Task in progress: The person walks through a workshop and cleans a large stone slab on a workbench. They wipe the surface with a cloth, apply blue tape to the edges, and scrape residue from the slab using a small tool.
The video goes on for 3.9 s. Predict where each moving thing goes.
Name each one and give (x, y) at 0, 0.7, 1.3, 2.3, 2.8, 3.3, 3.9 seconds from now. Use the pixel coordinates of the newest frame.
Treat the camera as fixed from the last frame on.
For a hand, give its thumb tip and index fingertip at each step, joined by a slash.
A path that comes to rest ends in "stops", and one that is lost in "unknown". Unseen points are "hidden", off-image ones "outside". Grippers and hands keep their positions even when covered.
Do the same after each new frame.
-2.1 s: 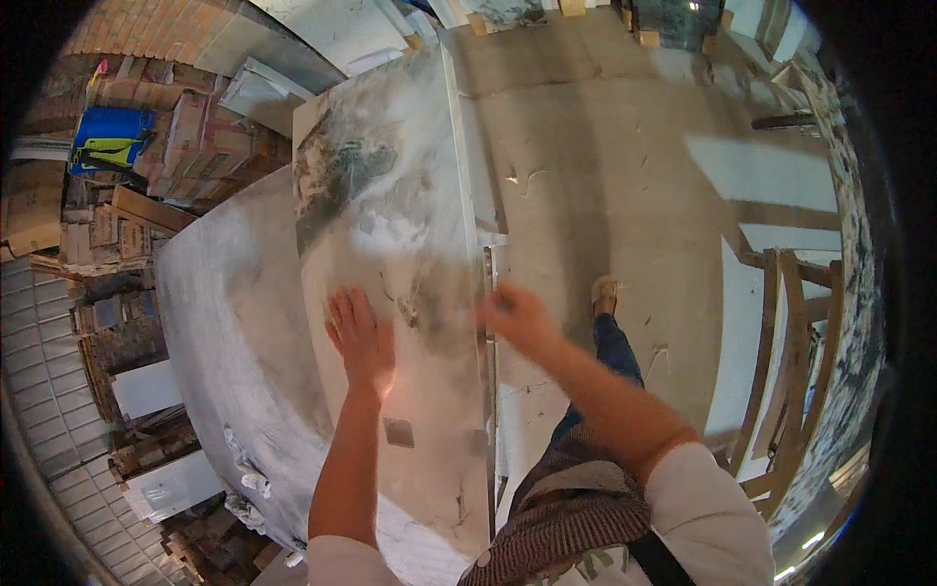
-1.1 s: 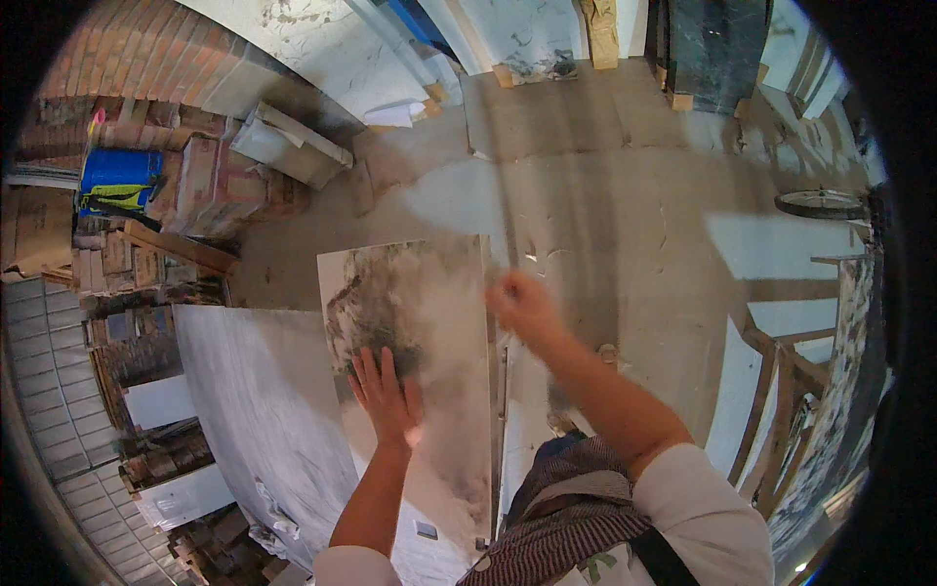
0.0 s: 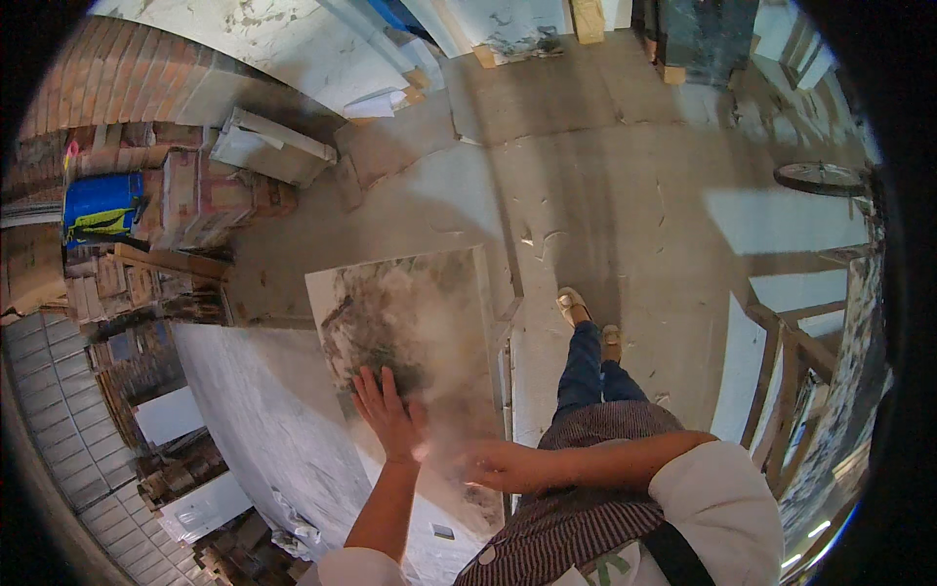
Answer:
small blue and grey strip (tape or sandpaper): (457, 467) (480, 318) (462, 294) (464, 298) (451, 246) (494, 191) (389, 253)
right hand: (459, 463)/(449, 450) (479, 316)/(492, 316) (468, 298)/(484, 306) (468, 294)/(490, 302) (464, 269)/(485, 277) (481, 225)/(495, 235) (407, 259)/(423, 248)

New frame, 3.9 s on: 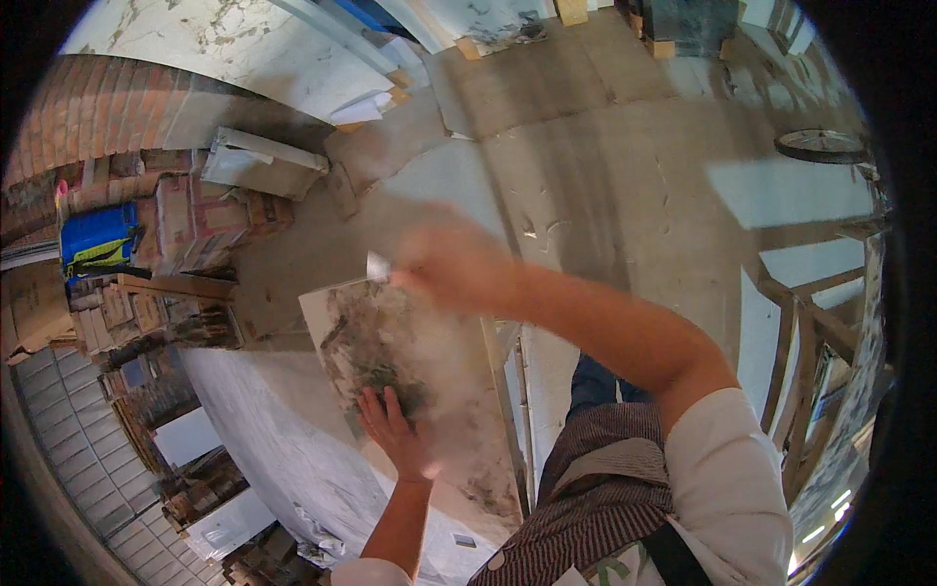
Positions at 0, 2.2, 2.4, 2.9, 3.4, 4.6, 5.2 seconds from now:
small blue and grey strip (tape or sandpaper): (381, 268) (332, 318) (388, 299) (590, 231) (581, 210) (519, 229) (414, 310)
left hand: (421, 418)/(385, 388) (445, 410)/(406, 395) (441, 411)/(400, 395) (375, 312)/(328, 301) (623, 316)/(612, 290) (547, 572)/(546, 562) (532, 515)/(554, 512)
right hand: (400, 273)/(417, 259) (330, 312)/(346, 297) (385, 305)/(403, 285) (596, 222)/(611, 213) (587, 201)/(592, 196) (517, 222)/(519, 207) (411, 312)/(403, 308)

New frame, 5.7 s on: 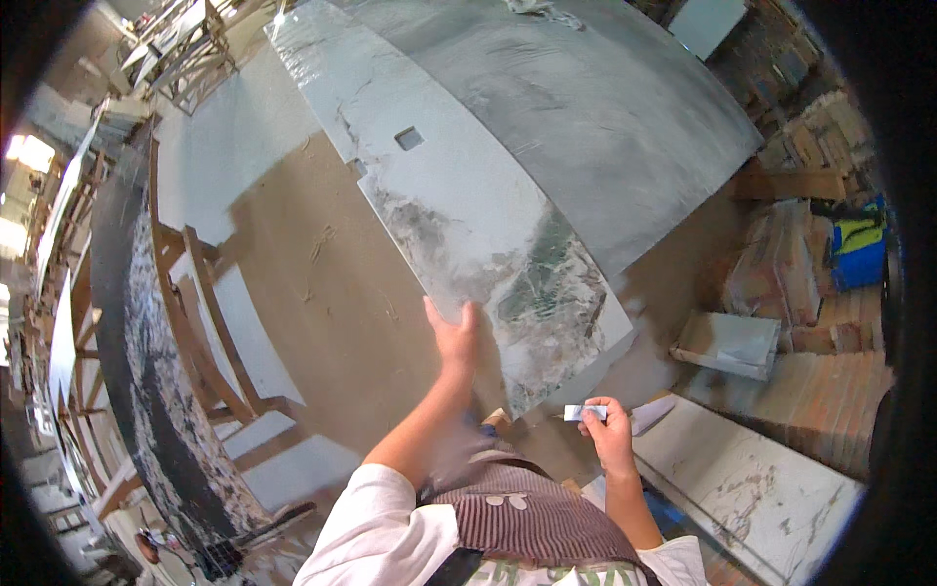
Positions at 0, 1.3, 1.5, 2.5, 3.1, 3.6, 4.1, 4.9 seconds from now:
small blue and grey strip (tape or sandpaper): (584, 413) (541, 443) (539, 445) (539, 394) (525, 384) (530, 404) (571, 429) (602, 444)
left hand: (468, 305)/(428, 297) (551, 455)/(533, 431) (547, 453)/(534, 432) (509, 407)/(510, 416) (504, 381)/(512, 391) (517, 401)/(522, 410) (515, 425)/(519, 426) (546, 454)/(540, 442)
right hand: (585, 411)/(588, 404) (548, 448)/(539, 437) (544, 443)/(542, 441) (563, 374)/(566, 370) (536, 377)/(541, 372) (538, 399)/(542, 394) (588, 410)/(593, 403) (614, 437)/(618, 429)

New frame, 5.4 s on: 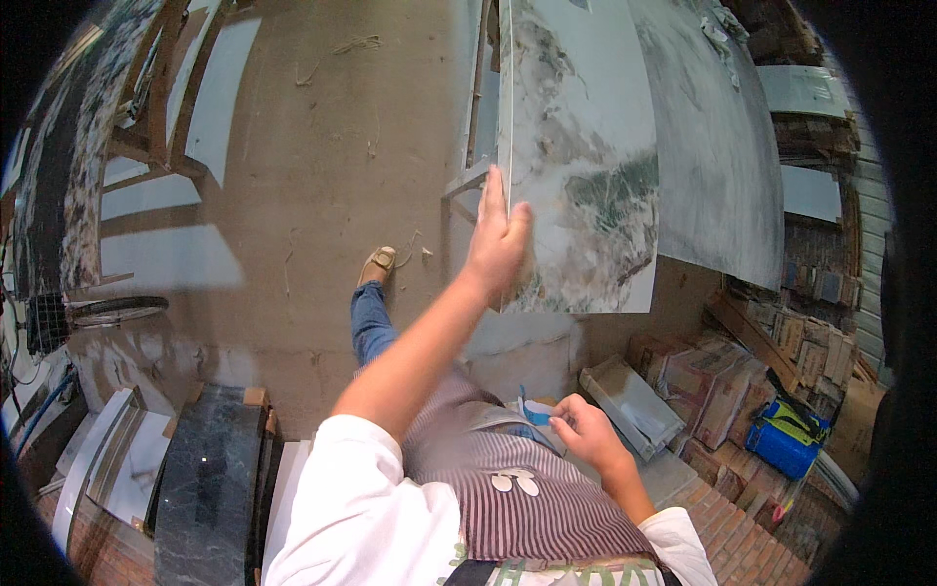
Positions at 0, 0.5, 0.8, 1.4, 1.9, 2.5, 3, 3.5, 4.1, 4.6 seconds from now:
small blue and grey strip (tape or sandpaper): (534, 415) (533, 414) (535, 416) (541, 410) (524, 398) (491, 329) (497, 312) (489, 303) (482, 292) (514, 349)
left hand: (527, 210)/(494, 170) (491, 329)/(484, 288) (501, 316)/(498, 309) (499, 320)/(497, 306) (468, 329)/(472, 329) (476, 319)/(482, 285) (462, 279)/(466, 279) (464, 254)/(469, 254) (458, 251)/(461, 251) (449, 247)/(451, 237)
right hand: (553, 423)/(560, 415) (553, 421)/(559, 414) (556, 423)/(561, 416) (563, 420)/(570, 413) (544, 406)/(549, 397) (530, 348)/(536, 345) (535, 330)/(541, 332) (522, 326)/(529, 329) (517, 328)/(525, 329) (526, 363)/(531, 360)

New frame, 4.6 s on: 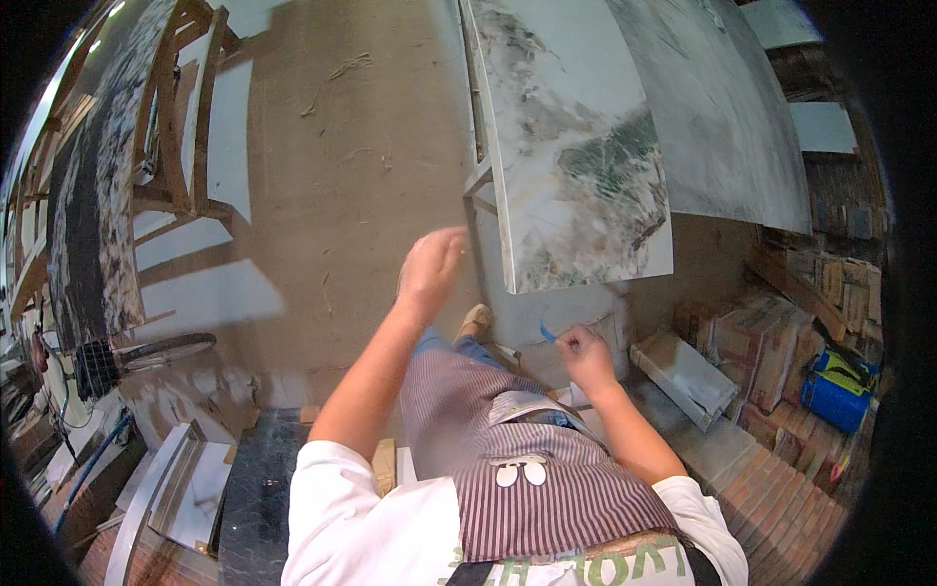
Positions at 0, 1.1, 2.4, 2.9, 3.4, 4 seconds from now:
small blue and grey strip (tape or sandpaper): (546, 331) (576, 363) (560, 401) (610, 302) (592, 292) (609, 275)
left hand: (459, 242)/(461, 232) (479, 290)/(481, 259) (619, 360)/(628, 352) (529, 157)/(531, 114) stops
right hand: (560, 342)/(565, 340) (586, 376)/(592, 374) (564, 408)/(567, 403) (616, 296)/(617, 291) (613, 268)/(607, 273) (627, 261)/(618, 275)

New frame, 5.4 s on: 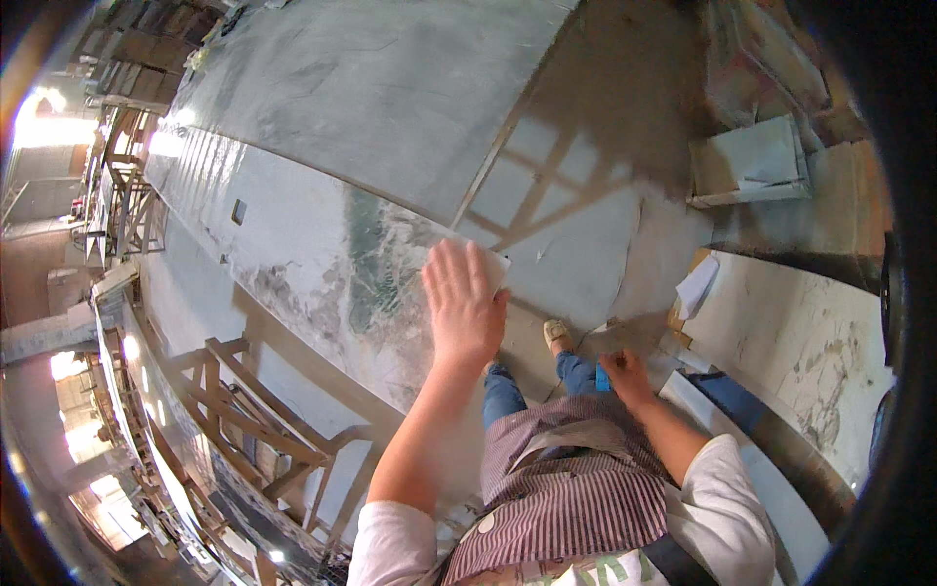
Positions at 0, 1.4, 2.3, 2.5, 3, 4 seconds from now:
small blue and grey strip (tape or sandpaper): (602, 378) (630, 365) (596, 357) (592, 361) (543, 346) (475, 303)
left hand: (502, 295)/(469, 245) (523, 261)/(478, 230) (507, 270)/(496, 275) (510, 258)/(500, 263) (464, 328)/(452, 325) (417, 400)/(409, 359)
right hand: (600, 358)/(610, 364) (625, 347)/(635, 349) (597, 362)/(600, 351) (595, 368)/(598, 357) (545, 342)/(547, 340) (465, 308)/(470, 314)

